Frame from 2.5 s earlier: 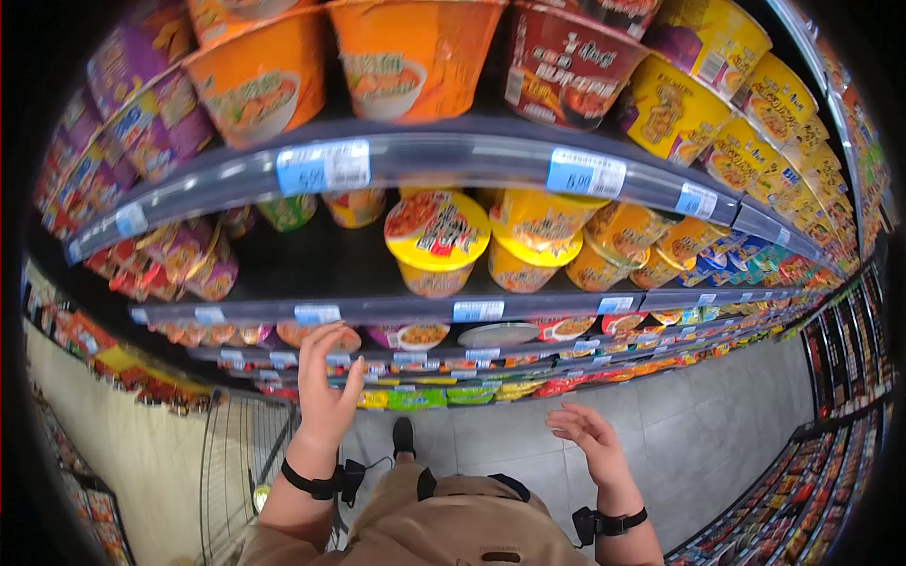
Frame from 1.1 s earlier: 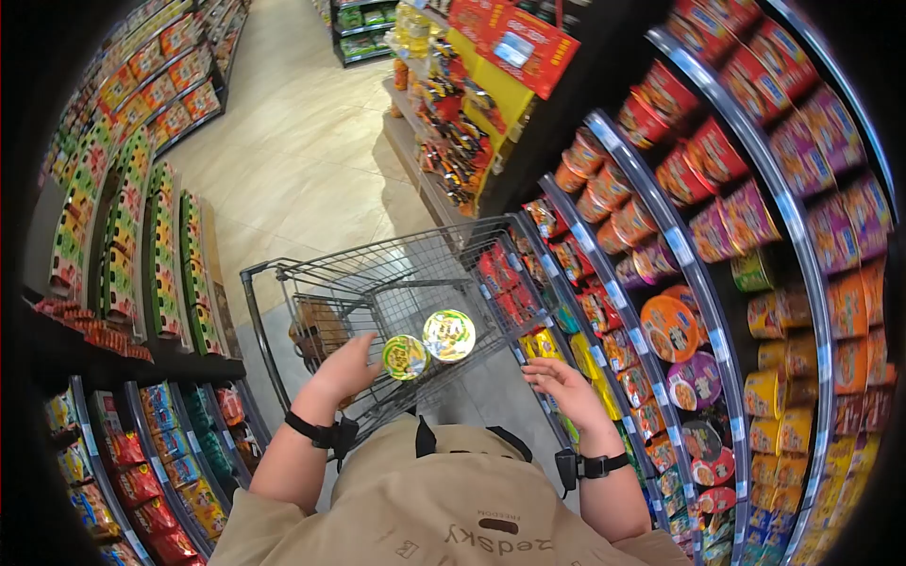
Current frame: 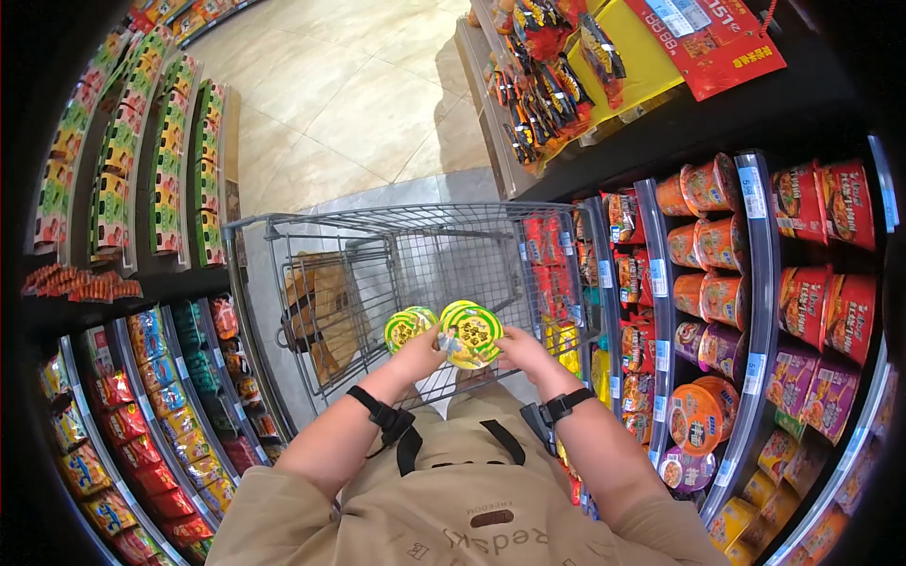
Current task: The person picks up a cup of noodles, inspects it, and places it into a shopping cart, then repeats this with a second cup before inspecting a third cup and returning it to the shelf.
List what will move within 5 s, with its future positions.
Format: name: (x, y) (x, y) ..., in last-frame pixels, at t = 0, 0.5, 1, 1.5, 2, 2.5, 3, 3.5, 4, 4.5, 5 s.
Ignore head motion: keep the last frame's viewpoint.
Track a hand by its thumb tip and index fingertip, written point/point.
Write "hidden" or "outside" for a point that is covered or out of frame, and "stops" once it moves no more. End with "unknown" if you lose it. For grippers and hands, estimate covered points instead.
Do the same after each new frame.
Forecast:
green and yellow noodle cup: (471, 337) (468, 384) (491, 454) (609, 546) (653, 559) (727, 519) (773, 462) (770, 448) (775, 443) stops
left hand: (445, 356)/(439, 326) (431, 445)/(449, 336) (476, 469)/(485, 387) outside/(634, 515) outside/(673, 537) (694, 526)/(736, 505) (758, 464)/(791, 435) (757, 448)/(784, 417) (732, 474)/(769, 456) (632, 547)/(659, 538) (538, 563)/(556, 557)
right hand: (490, 339)/(491, 333) (523, 358)/(494, 365) (513, 496)/(515, 459) (599, 562)/(613, 533) outside/(655, 558) (696, 551)/(727, 532) (746, 493)/(769, 473) (745, 478)/(767, 460) (718, 529)/(730, 519) outside/(652, 561) outside/(606, 565)

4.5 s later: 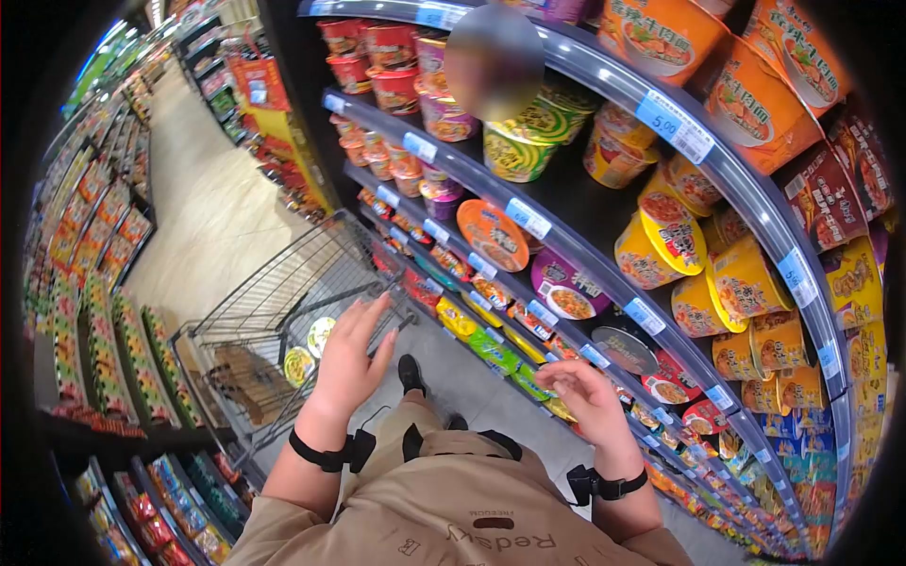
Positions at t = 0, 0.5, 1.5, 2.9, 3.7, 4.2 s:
green and yellow noodle cup: (323, 337) (323, 337) (323, 337) (323, 337) (308, 312) (238, 291)
left hand: (389, 334)/(387, 295) (300, 393)/(287, 362) (187, 471)/(174, 451) (311, 353)/(315, 354) (280, 320)/(285, 309) (230, 320)/(210, 269)
right hand: (557, 385)/(548, 371) (470, 420)/(457, 408) (227, 440)/(224, 436) (336, 321)/(347, 322) (320, 307)/(331, 321) (258, 281)/(266, 300)

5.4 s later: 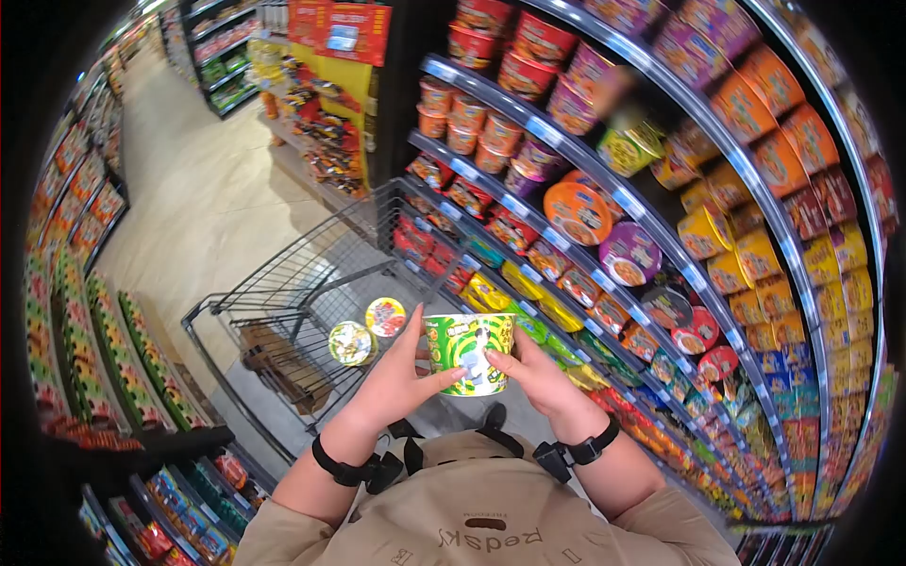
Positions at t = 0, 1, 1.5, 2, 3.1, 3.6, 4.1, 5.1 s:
green and yellow noodle cup: (469, 354) (674, 339) (681, 287) (674, 206) (667, 194) stops
left hand: (457, 373)/(417, 304) (686, 350)/(670, 313) (678, 317)/(667, 263) (652, 223)/(658, 190) (658, 201)/(655, 174) (648, 245)/(647, 227) (612, 326)/(605, 304) (266, 411)/(255, 394)
right hand: (487, 351)/(489, 322) (691, 350)/(678, 326) (694, 321)/(687, 284) (689, 239)/(702, 214) (685, 245)/(693, 217) (707, 324)/(703, 307) (687, 369)/(681, 358) (466, 375)/(445, 362)

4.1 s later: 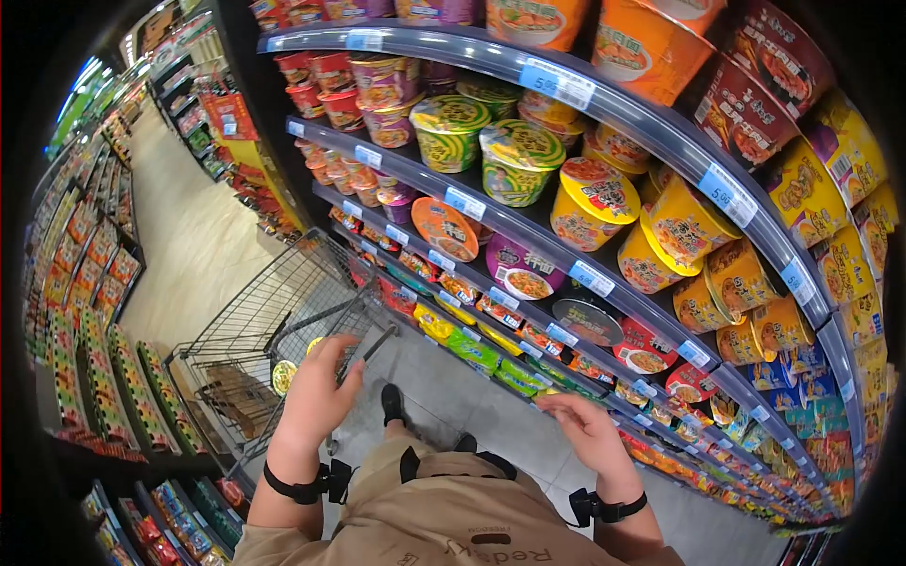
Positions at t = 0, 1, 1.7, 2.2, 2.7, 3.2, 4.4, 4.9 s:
green and yellow noodle cup: (286, 376) (286, 376) (286, 376) (285, 378) (292, 386) (240, 364) (232, 363) (414, 315)
left hand: (360, 367)/(352, 343) (171, 419)/(169, 409) (195, 396)/(197, 390) (268, 392)/(270, 392) (276, 385)/(278, 392) (212, 369)/(207, 358) (196, 384)/(197, 329) (386, 350)/(389, 260)
right hand: (560, 416)/(546, 401) (249, 405)/(241, 393) (236, 367)/(235, 361) (295, 359)/(301, 358) (288, 373)/(299, 372) (240, 349)/(255, 348) (213, 377)/(243, 332) (421, 353)/(445, 303)

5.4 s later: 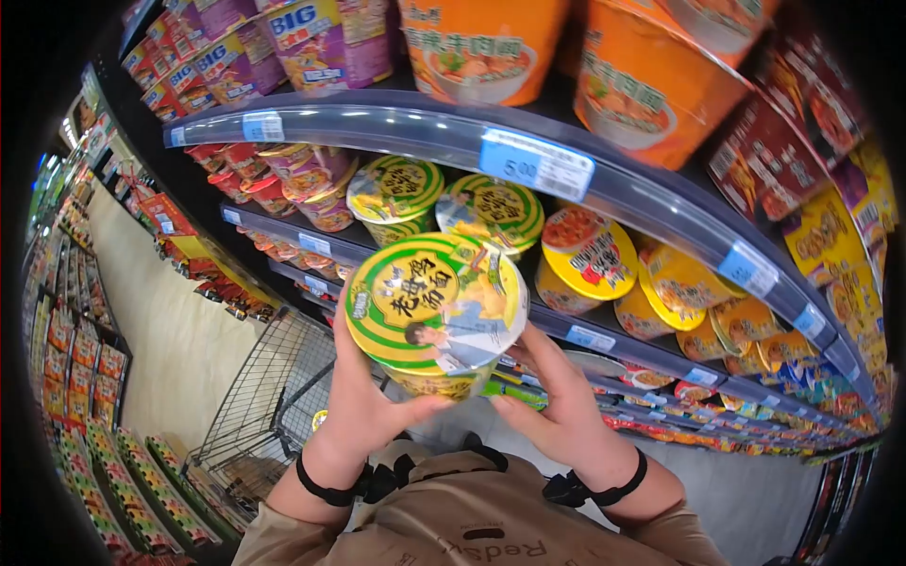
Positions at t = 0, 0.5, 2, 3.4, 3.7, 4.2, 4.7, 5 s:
green and yellow noodle cup: (436, 314) (387, 194) (377, 171) stops
left hand: (447, 407)/(358, 287) (385, 250)/(338, 173) (310, 378)/(273, 333) outside outside (216, 562)/(209, 555) (226, 493)/(224, 484) (285, 449)/(287, 446)
right hand: (491, 402)/(513, 315) (419, 270)/(445, 192) (568, 377)/(551, 361) (250, 538)/(241, 525) (241, 551)/(232, 537) (239, 524)/(233, 512) (255, 433)/(255, 428) (308, 412)/(315, 407)

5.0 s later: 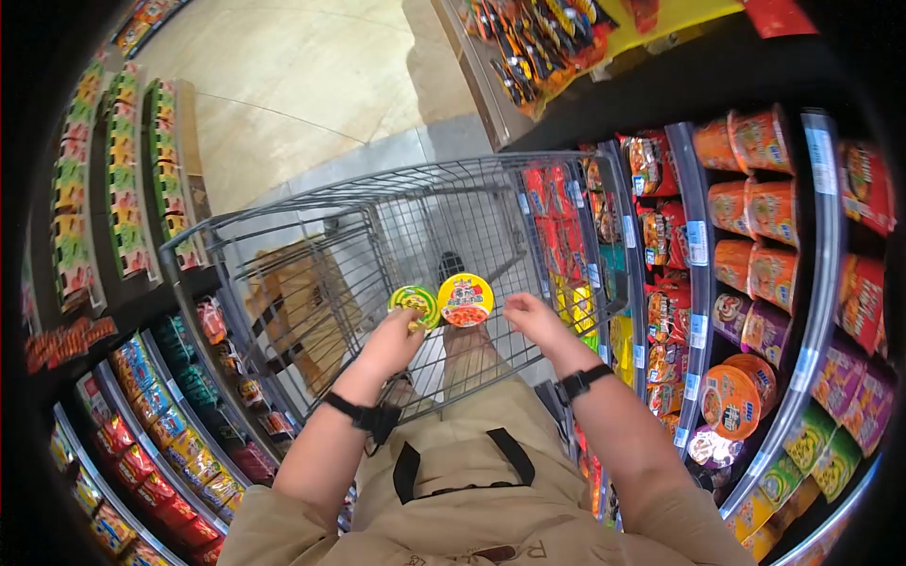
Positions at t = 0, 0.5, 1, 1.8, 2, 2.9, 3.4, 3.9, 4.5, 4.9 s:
yellow tomato noodle cup: (464, 300) (467, 303) (451, 335) outside outside outside outside (761, 551) (763, 534) (766, 531)
left hand: (422, 330)/(419, 317) (446, 305)/(444, 293) (399, 350)/(397, 308) outside/(321, 525) outside/(344, 547) outside outside outside/(777, 545) (760, 536)/(779, 523) (760, 533)/(784, 520)
right hand: (503, 312)/(505, 299) (481, 308)/(494, 297) (482, 316)/(492, 294) outside outside outside outside outside/(762, 556) (744, 556)/(762, 547) outside/(727, 564)

